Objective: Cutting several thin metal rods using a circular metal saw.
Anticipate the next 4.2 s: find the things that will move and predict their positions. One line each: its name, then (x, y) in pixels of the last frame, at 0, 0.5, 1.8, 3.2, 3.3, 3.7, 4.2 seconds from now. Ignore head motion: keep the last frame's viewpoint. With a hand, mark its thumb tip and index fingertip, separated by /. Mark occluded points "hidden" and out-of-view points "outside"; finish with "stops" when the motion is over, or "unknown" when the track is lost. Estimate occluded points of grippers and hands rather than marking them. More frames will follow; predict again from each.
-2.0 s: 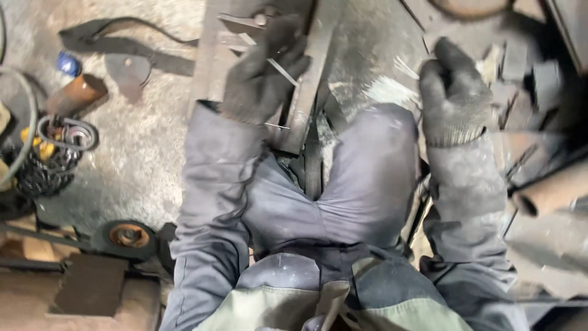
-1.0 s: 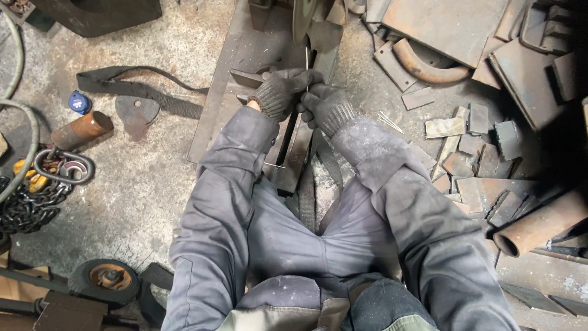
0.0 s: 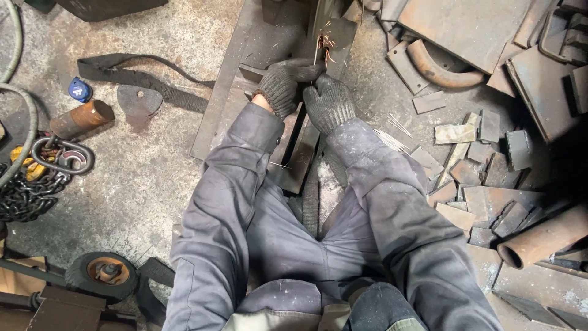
left hand: (314, 70)/(320, 66) (312, 66)/(317, 67) (309, 65)/(304, 60) (304, 60)/(303, 56) (302, 59)/(303, 56) (313, 66)/(309, 59) (306, 63)/(300, 60)

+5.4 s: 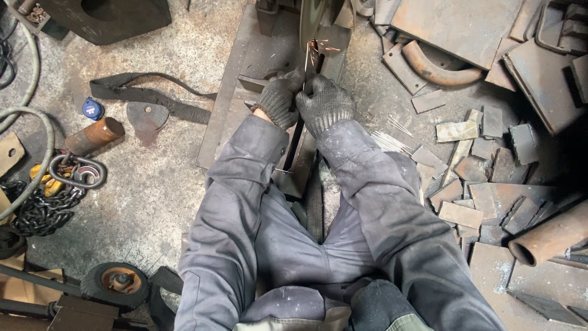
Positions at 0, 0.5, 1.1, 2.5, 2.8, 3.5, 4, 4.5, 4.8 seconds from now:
left hand: (305, 80)/(304, 75) (308, 70)/(304, 70) (305, 75)/(305, 72) (300, 90)/(305, 81) (301, 98)/(315, 73) (302, 83)/(304, 77) (302, 74)/(306, 74) (306, 70)/(306, 70) (306, 82)/(316, 74)
right hand: (302, 95)/(306, 97) (299, 96)/(305, 98) (306, 94)/(309, 97) (300, 97)/(305, 100) (301, 97)/(306, 100) (301, 106)/(309, 112) (301, 96)/(305, 105) (304, 92)/(306, 96) (304, 94)/(307, 97)

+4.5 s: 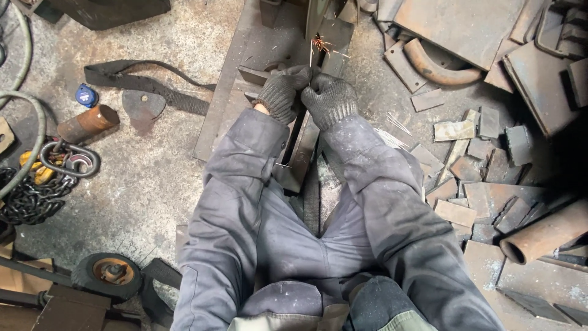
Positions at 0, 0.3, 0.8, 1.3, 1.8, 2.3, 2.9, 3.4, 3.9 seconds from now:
thin metal rod: (311, 59) (310, 59) (309, 56) (307, 54) (310, 55) (308, 62) (313, 85) (319, 69) (318, 59)
left hand: (309, 70)/(309, 70) (309, 82)/(320, 74) (311, 67)/(302, 66) (304, 66)/(300, 63) (305, 65)/(305, 63) (303, 76)/(305, 71) (288, 71)/(293, 72) (306, 85)/(302, 79) (322, 70)/(331, 74)
right hand: (306, 93)/(308, 96) (307, 95)/(310, 97) (305, 91)/(308, 96) (299, 90)/(302, 98) (303, 88)/(307, 93) (305, 99)/(309, 105) (323, 97)/(324, 88) (323, 93)/(322, 102) (315, 93)/(315, 99)

